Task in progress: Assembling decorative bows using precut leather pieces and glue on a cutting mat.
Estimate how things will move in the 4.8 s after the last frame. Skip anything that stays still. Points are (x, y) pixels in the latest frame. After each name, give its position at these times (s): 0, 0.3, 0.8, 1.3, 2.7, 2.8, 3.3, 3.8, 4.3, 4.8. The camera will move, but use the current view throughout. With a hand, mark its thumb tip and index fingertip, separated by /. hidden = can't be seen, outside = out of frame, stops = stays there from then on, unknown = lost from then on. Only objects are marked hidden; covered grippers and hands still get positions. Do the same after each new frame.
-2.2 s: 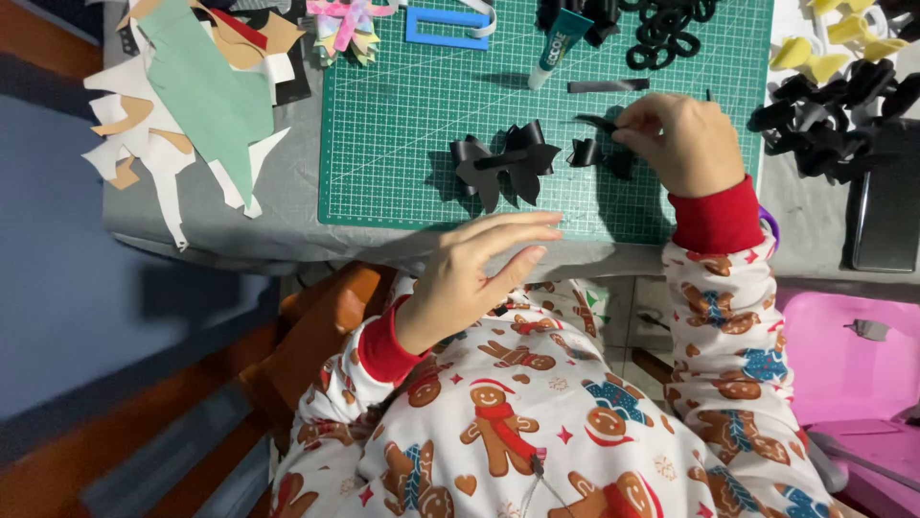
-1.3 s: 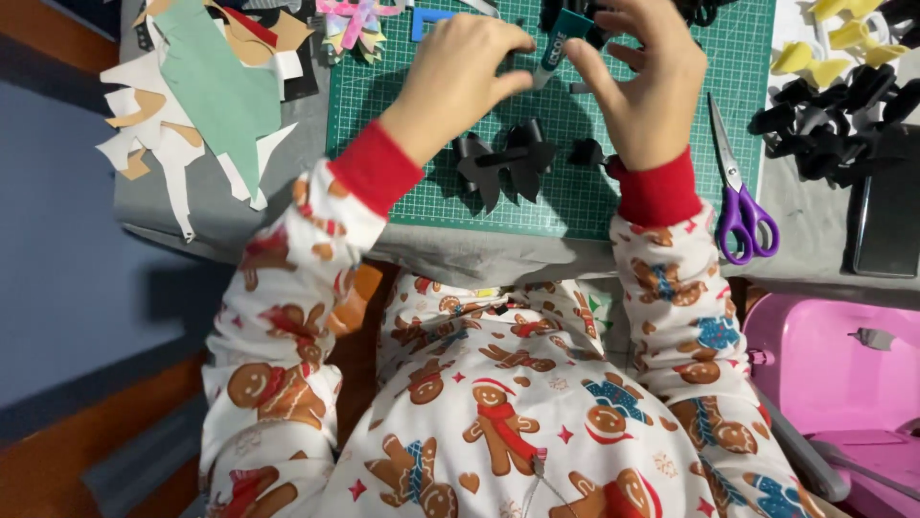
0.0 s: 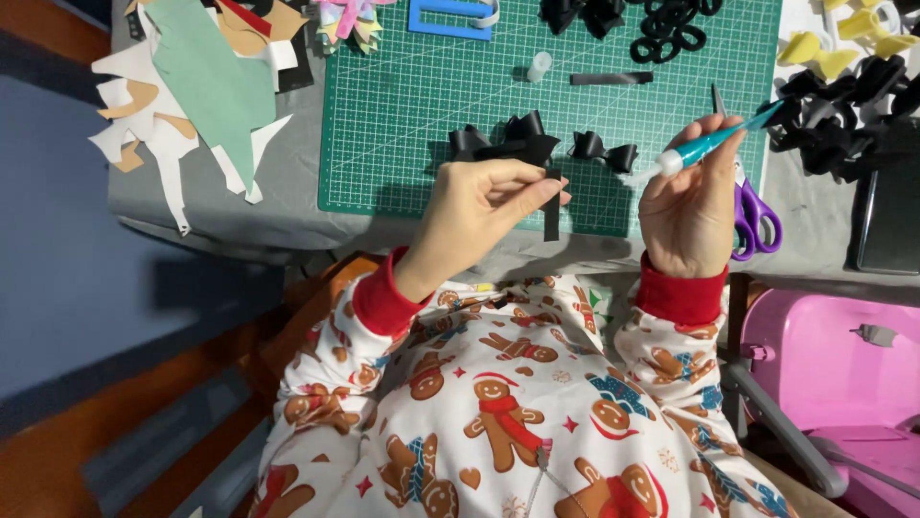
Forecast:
teal glue tube: (704, 145) (682, 174) (656, 201) (646, 203) (646, 203) (646, 203) (647, 163) (586, 29) (566, 35) (562, 38)
narrow black leather strip: (552, 204) (558, 225) (560, 224) (557, 226) (555, 226) (556, 226) (545, 219) (499, 220) (496, 214) (506, 207)
left hand: (554, 191)/(560, 182) (558, 203)/(559, 199) (555, 203)/(554, 200) (554, 206)/(553, 200) (553, 206)/(552, 198) (553, 206)/(551, 198) (544, 200)/(544, 194) (497, 203)/(490, 193) (494, 201)/(484, 192) (499, 200)/(494, 185)
right hand: (739, 142)/(726, 132) (719, 169)/(705, 156) (681, 201)/(687, 195) (665, 195)/(679, 198) (665, 198)/(680, 197) (665, 198)/(680, 197) (672, 154)/(684, 162) (597, 28)/(600, 14) (567, 44)/(581, 29) (654, 100)/(693, 90)

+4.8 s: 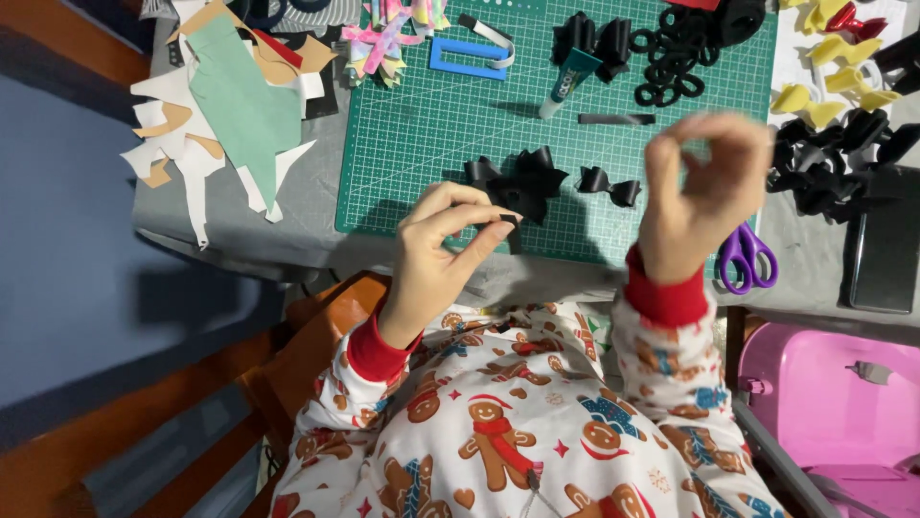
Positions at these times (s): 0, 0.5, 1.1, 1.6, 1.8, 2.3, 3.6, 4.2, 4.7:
narrow black leather strip: (512, 233) (541, 257) (715, 73) (573, 168) (568, 167) (589, 159) (614, 220) (624, 219) (623, 219)
large black leather bow with hair tie: (516, 181) (516, 181) (516, 181) (516, 192) (517, 193) (547, 212) (577, 209) stops
left hand: (505, 226)/(501, 212) (537, 256)/(543, 240) (505, 209)/(449, 129) (505, 228)/(490, 166) (507, 230)/(493, 173) (519, 209)/(524, 158) (548, 229)/(556, 207) stops
right hand: (649, 138)/(685, 130) (550, 265)/(539, 255) (713, 109)/(816, 31) (558, 200)/(572, 167) (552, 198)/(568, 167) (580, 197)/(594, 164) (630, 223)/(634, 212) (590, 219)/(631, 195) (589, 215)/(631, 199)

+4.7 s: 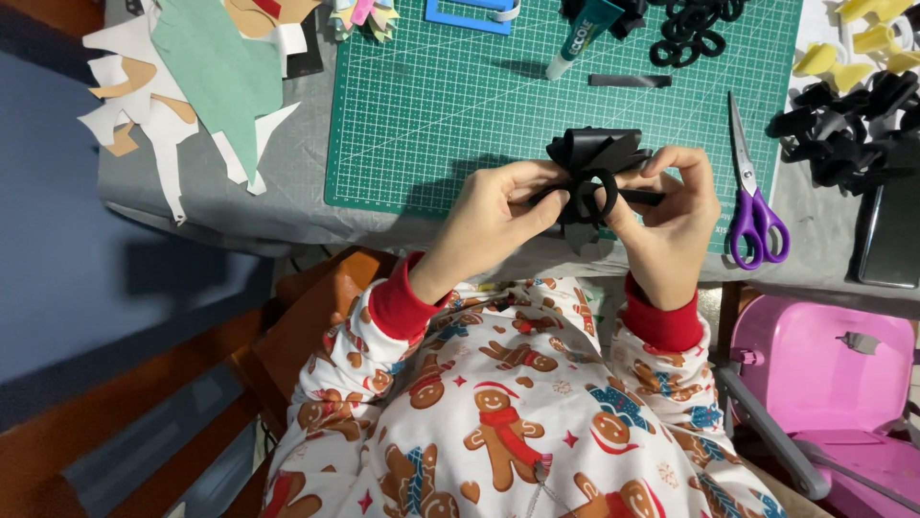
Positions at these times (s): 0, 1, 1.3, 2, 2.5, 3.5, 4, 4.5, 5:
large black leather bow with hair tie: (591, 184) (596, 179) (596, 178) (592, 180) (594, 186) (581, 201) (564, 214) stops
left hand: (563, 201)/(573, 181) (579, 193)/(581, 171) (578, 185)/(575, 171) (568, 185)/(574, 170) (569, 193)/(577, 183) (560, 206)/(572, 193) (545, 219)/(557, 208) stops
right hand: (602, 191)/(650, 174) (605, 186)/(654, 176) (606, 188)/(653, 174) (602, 193)/(641, 175) (598, 197)/(627, 155) (581, 215)/(618, 165) (571, 227)/(615, 184) (566, 229)/(607, 190) (566, 228)/(607, 192)

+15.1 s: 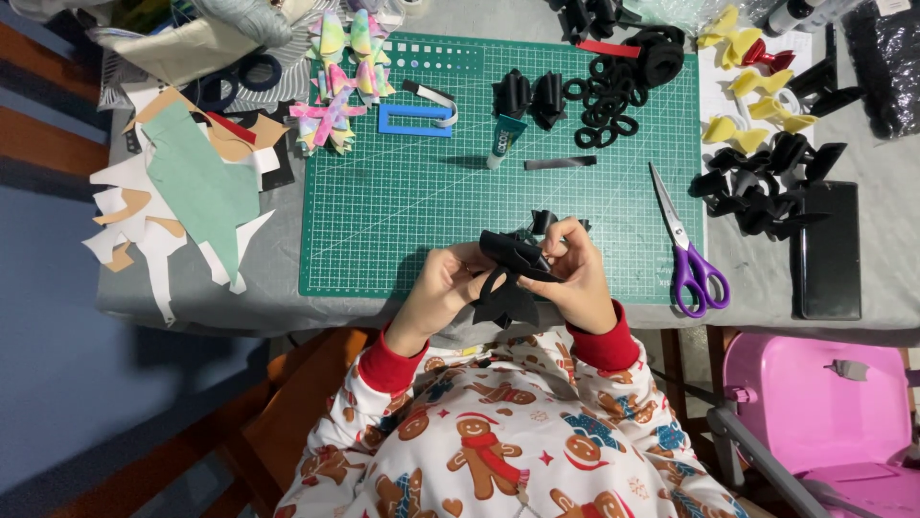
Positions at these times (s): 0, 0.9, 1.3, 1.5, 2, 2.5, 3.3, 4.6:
large black leather bow with hair tie: (509, 273) (509, 274) (509, 273) (511, 267) (513, 253) (519, 234) (530, 255) (554, 278)
left hand: (497, 279)/(507, 270) (498, 280)/(506, 268) (496, 278)/(508, 267) (499, 274)/(508, 266) (504, 260)/(509, 236) (508, 248)/(514, 233) (514, 263)/(510, 243) (518, 273)/(513, 262)
right hand: (522, 281)/(552, 249) (521, 280)/(553, 250) (522, 280)/(553, 248) (524, 276)/(550, 246) (530, 262)/(534, 230) (536, 244)/(552, 226) (539, 259)/(549, 236) (552, 269)/(558, 262)

